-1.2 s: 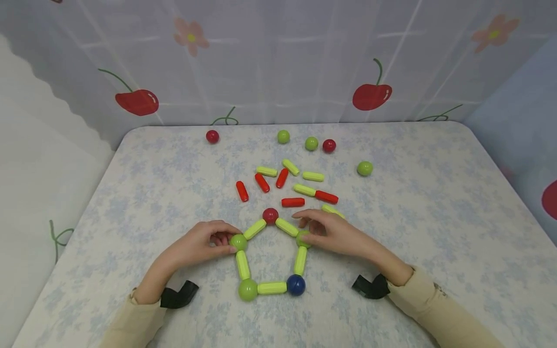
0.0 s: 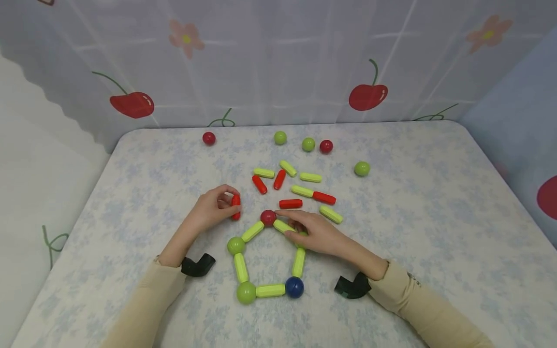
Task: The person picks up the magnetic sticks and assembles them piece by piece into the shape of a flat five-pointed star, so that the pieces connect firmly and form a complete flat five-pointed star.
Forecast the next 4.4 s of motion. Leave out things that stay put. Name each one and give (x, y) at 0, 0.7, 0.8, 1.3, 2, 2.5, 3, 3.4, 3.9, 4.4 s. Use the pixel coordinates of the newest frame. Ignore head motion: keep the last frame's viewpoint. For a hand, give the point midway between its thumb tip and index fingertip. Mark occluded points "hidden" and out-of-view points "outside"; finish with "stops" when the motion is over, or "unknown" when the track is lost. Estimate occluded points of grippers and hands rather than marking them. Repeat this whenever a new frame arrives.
red magnetic stick: (236, 207) (237, 223) (237, 223) (236, 225) stops
red magnetic stick: (259, 185) (259, 185) (259, 185) (259, 185) (259, 186) (246, 205) (246, 214) stops
left hand: (242, 203) (242, 218) (242, 219) (242, 221) (258, 189) (250, 207) (249, 216) (249, 217) (245, 200) (283, 130)

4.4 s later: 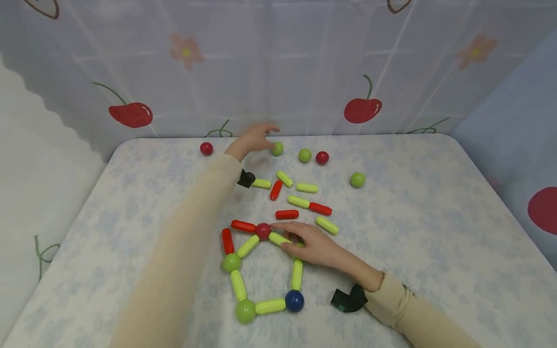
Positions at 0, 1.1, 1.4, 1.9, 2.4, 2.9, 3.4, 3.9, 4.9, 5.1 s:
pentagon frame of magnetic sticks and balls: (267, 272) (267, 272) (267, 272) (267, 272) (267, 272) (267, 271) (277, 269) stops
red magnetic stick: (227, 241) (227, 241) (227, 241) (227, 241) (227, 241) (229, 241) (230, 258) (232, 268) stops
red magnetic stick: (244, 226) (244, 226) (244, 226) (244, 226) (244, 226) (244, 227) (240, 236) stops
green magnetic ball: (277, 149) (236, 191) (226, 210) (225, 219) (225, 221) (226, 221) (221, 238) hidden hidden hidden
green magnetic ball: (305, 156) (305, 156) (305, 156) (305, 156) (305, 156) (305, 156) (305, 156) (305, 156) (294, 166) (284, 180)
left hand: (280, 141) (243, 192) (231, 212) (230, 220) (229, 223) (238, 218) (244, 239) (254, 240) stops
right hand: (278, 237) (277, 236) (278, 236) (278, 237) (279, 237) (299, 250) (301, 239) (308, 222) (292, 167) (282, 181)

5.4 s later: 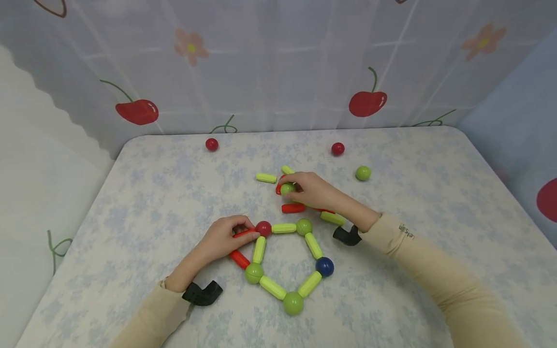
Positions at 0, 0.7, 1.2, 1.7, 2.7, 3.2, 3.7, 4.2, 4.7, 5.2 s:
pentagon frame of magnetic sticks and balls: (288, 260) (288, 260) (288, 267) (291, 277) (291, 280) (291, 280) (291, 280) (291, 280) (297, 280) (295, 284)
red magnetic stick: (239, 259) (239, 259) (239, 264) (241, 272) (240, 273) (240, 273) (240, 273) (240, 273) (248, 272) (243, 280)
red magnetic stick: (245, 233) (245, 233) (245, 237) (248, 244) (252, 249) stops
green magnetic ball: (287, 190) (277, 207) stops
red magnetic stick: (293, 208) (293, 208) (294, 217) (284, 229) (282, 227) (282, 227) (282, 227) (282, 227) (286, 226) (281, 228)
yellow-green magnetic stick: (332, 218) hidden hidden hidden (333, 219) (328, 215) (305, 224) (301, 229) stops
left hand: (259, 237) (259, 236) (260, 240) (264, 248) (264, 250) (263, 250) (264, 251) (270, 239) (286, 231) (281, 234)
right hand: (284, 192) (281, 209) (298, 219) (289, 232) (329, 211) (327, 220) (303, 222) (299, 227) stops

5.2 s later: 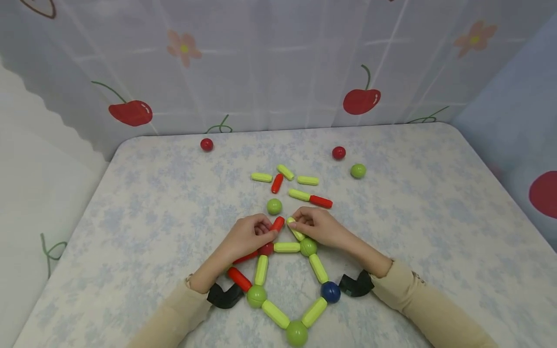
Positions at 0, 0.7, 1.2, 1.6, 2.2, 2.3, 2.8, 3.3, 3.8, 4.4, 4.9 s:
pentagon frame of magnetic sticks and balls: (292, 283) (292, 283) (292, 283) (292, 283) (286, 272) (286, 270) (288, 248) (285, 240) stops
red magnetic stick: (239, 279) (239, 279) (239, 279) (239, 279) (234, 277) (235, 276) (252, 283) (267, 288) stops
red magnetic stick: (246, 257) (246, 257) (246, 257) (246, 257) (243, 259) (243, 259) (242, 260) (247, 277) stops
green magnetic ball: hidden hidden hidden hidden hidden (219, 271) (228, 287) (246, 301) stops
green magnetic ball: (274, 207) (274, 206) (285, 212) (282, 209) (272, 206) (271, 205) (243, 207) (226, 221) hidden hidden hidden
red magnetic stick: (277, 227) (276, 227) (276, 227) (274, 225) (265, 225) (265, 220) (247, 222) (239, 237) (243, 243) stops
yellow-green magnetic stick: (296, 229) (294, 228) (294, 228) (294, 228) (285, 220) (284, 220) (261, 211) (245, 217) (250, 217) stops
left hand: (277, 233) (279, 229) (279, 230) (276, 227) (275, 220) (274, 222) (255, 246) (250, 242) (265, 217) stops
right hand: (292, 225) (274, 207) (284, 213) (294, 214) (322, 270) (321, 269) (315, 228) (303, 210) (305, 193) (309, 188) (312, 185)

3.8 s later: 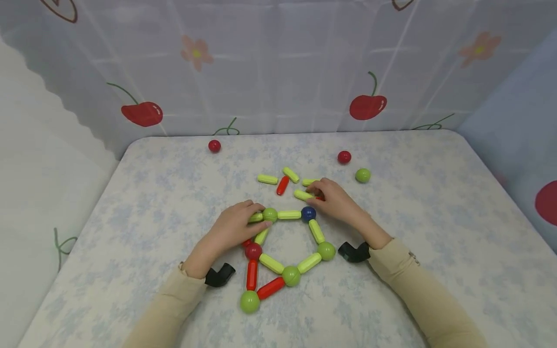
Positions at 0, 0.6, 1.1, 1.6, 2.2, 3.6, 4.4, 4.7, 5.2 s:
red magnetic stick: (271, 288) (271, 288) (271, 288) (271, 288) (272, 294) (273, 301) stops
red magnetic stick: (252, 275) (252, 275) (252, 275) (252, 275) (254, 280) (254, 288) stops
green magnetic ball: (250, 302) (250, 302) (250, 302) (250, 302) (249, 307) (251, 316) stops
yellow-green magnetic stick: (305, 195) (308, 188) (308, 189) (306, 188) (290, 202) (277, 205) stops
red magnetic stick: (320, 198) hidden hidden (359, 202) (359, 202) (356, 204) (300, 197) (299, 204) (298, 208)
right hand: (310, 196) (314, 191) (317, 188) (313, 191) (295, 197) (350, 195) (297, 193) (294, 201) (296, 206)

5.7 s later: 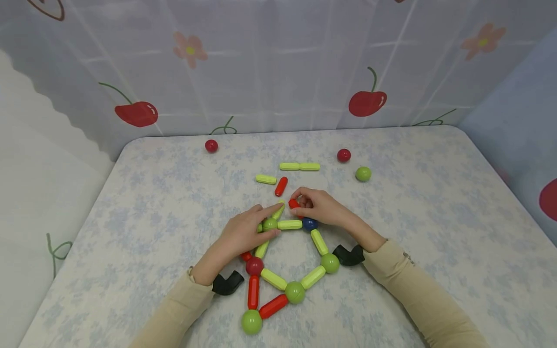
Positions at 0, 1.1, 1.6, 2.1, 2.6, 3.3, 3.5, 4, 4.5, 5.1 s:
red magnetic stick: (273, 306) (273, 306) (273, 306) (273, 306) (273, 306) (273, 306) (273, 306) (274, 306) (275, 304) (288, 303)
red magnetic stick: (253, 292) (253, 292) (253, 292) (253, 292) (253, 292) (253, 292) (253, 292) (253, 293) (254, 293) (265, 297)
green magnetic ball: (252, 321) (252, 321) (252, 321) (252, 321) (252, 321) (252, 321) (252, 321) (252, 322) (255, 322) (271, 324)
green magnetic ball: hidden (226, 232) (226, 232) (226, 232) (226, 232) (226, 232) (226, 232) (225, 232) (220, 234) (238, 262)
yellow-green magnetic stick: (278, 211) (280, 209) (280, 207) (280, 207) (280, 207) (280, 207) (280, 207) (278, 204) (273, 205) (266, 207)
red magnetic stick: (297, 208) (297, 209) (298, 210) (298, 210) (298, 210) (298, 210) (298, 210) (296, 208) (289, 205) (284, 203)
green magnetic ball: (363, 174) (363, 174) (363, 174) (325, 177) (289, 193) (288, 194) (287, 193) (284, 192) (277, 192) (270, 192)
left hand: (284, 220) (287, 226) (287, 228) (286, 228) (286, 228) (285, 228) (286, 227) (284, 225) (280, 224) (275, 232)
right hand: (294, 207) (295, 206) (365, 164) (323, 177) (288, 189) (286, 195) (287, 193) (288, 194) (309, 225) (324, 245)

